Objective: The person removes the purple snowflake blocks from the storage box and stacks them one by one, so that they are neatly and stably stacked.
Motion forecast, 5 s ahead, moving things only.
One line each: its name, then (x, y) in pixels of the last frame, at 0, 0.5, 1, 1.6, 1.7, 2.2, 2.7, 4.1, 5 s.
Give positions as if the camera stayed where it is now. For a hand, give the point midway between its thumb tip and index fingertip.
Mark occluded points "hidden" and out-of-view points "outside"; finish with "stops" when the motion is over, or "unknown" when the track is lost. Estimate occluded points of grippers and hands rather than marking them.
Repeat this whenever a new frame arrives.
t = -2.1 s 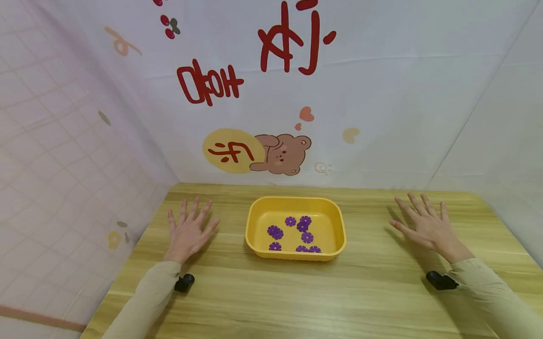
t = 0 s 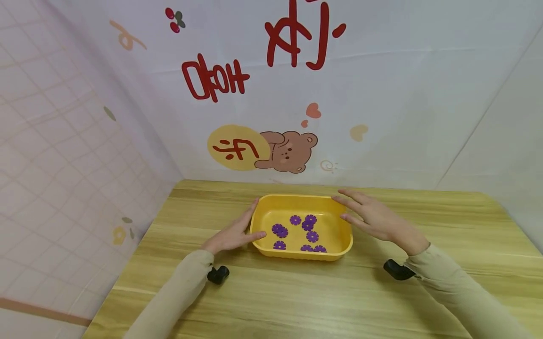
yellow plastic storage box: (301, 227) (303, 224) (303, 217) stops
purple snowflake block: (283, 233) (283, 233) (283, 233) (283, 233) (283, 233) (283, 222) (284, 223) (290, 218) (316, 211)
right hand: (339, 208) (319, 211) (302, 213) (289, 221) (287, 222) (284, 224) (283, 225) (291, 221) (318, 214)

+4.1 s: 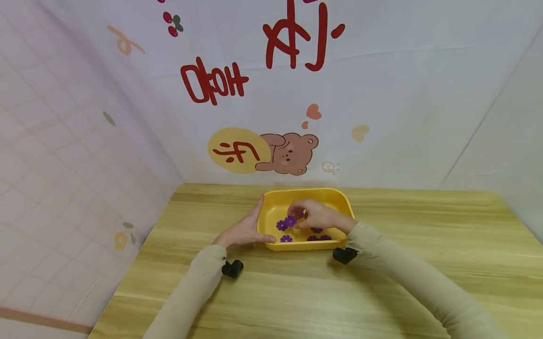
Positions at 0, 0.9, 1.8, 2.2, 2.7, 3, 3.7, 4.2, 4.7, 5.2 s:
purple snowflake block: (290, 221) (316, 214) (351, 211) (362, 212) (372, 216) (375, 216) (379, 219) stops
right hand: (292, 223) (319, 216) (352, 214) (366, 214) (374, 219) (378, 219) (384, 220) (374, 209) (356, 208) (334, 212)

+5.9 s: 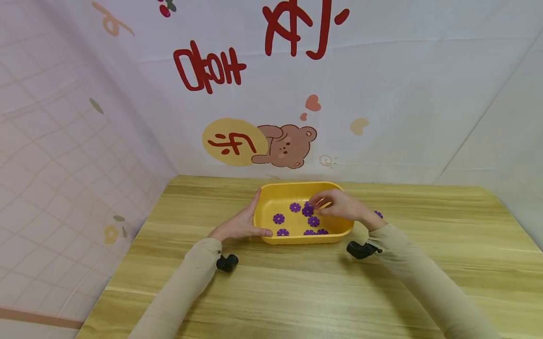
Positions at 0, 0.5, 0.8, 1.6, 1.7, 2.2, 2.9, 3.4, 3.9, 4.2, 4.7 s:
purple snowflake block: (310, 206) (308, 208) (307, 208) (300, 218) (300, 218) (300, 219) (302, 214) (309, 212) (320, 209) (329, 207) (342, 203)
right hand: (314, 209) (307, 209) (304, 211) (300, 218) (300, 219) (299, 222) (302, 217) (309, 215) (321, 212) (330, 209) (343, 206)

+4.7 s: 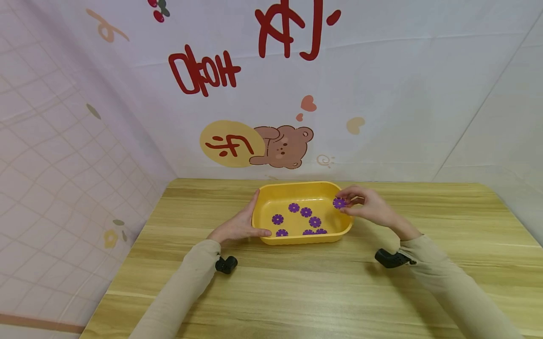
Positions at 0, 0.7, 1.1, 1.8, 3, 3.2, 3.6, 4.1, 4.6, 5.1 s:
purple snowflake block: (339, 202) (358, 207) (365, 209) (374, 212) stops
right hand: (340, 205) (360, 208) (366, 211) (376, 213) (376, 214) (377, 215) (376, 214) (371, 205) (355, 197) (333, 204)

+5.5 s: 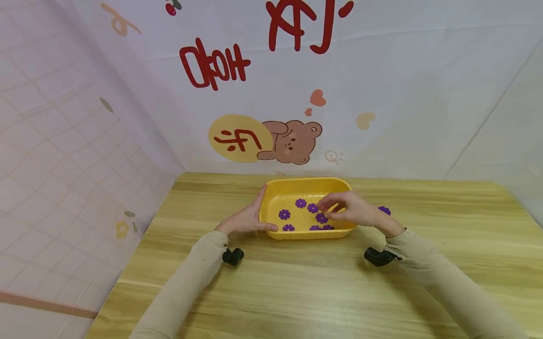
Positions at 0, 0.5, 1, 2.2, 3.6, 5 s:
purple snowflake block: (288, 228) (288, 228) (288, 228) (289, 227) (287, 216) (342, 202)
right hand: (322, 213) (304, 223) (289, 229) (289, 229) (288, 219) (345, 204)

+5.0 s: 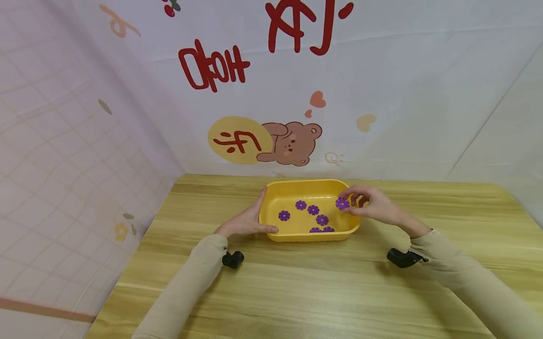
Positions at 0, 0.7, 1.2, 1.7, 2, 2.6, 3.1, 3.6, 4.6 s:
purple snowflake block: (342, 203) (359, 203) (371, 204) (379, 206) (382, 209) (384, 211) stops
right hand: (345, 206) (362, 205) (374, 205) (382, 208) (385, 210) stops

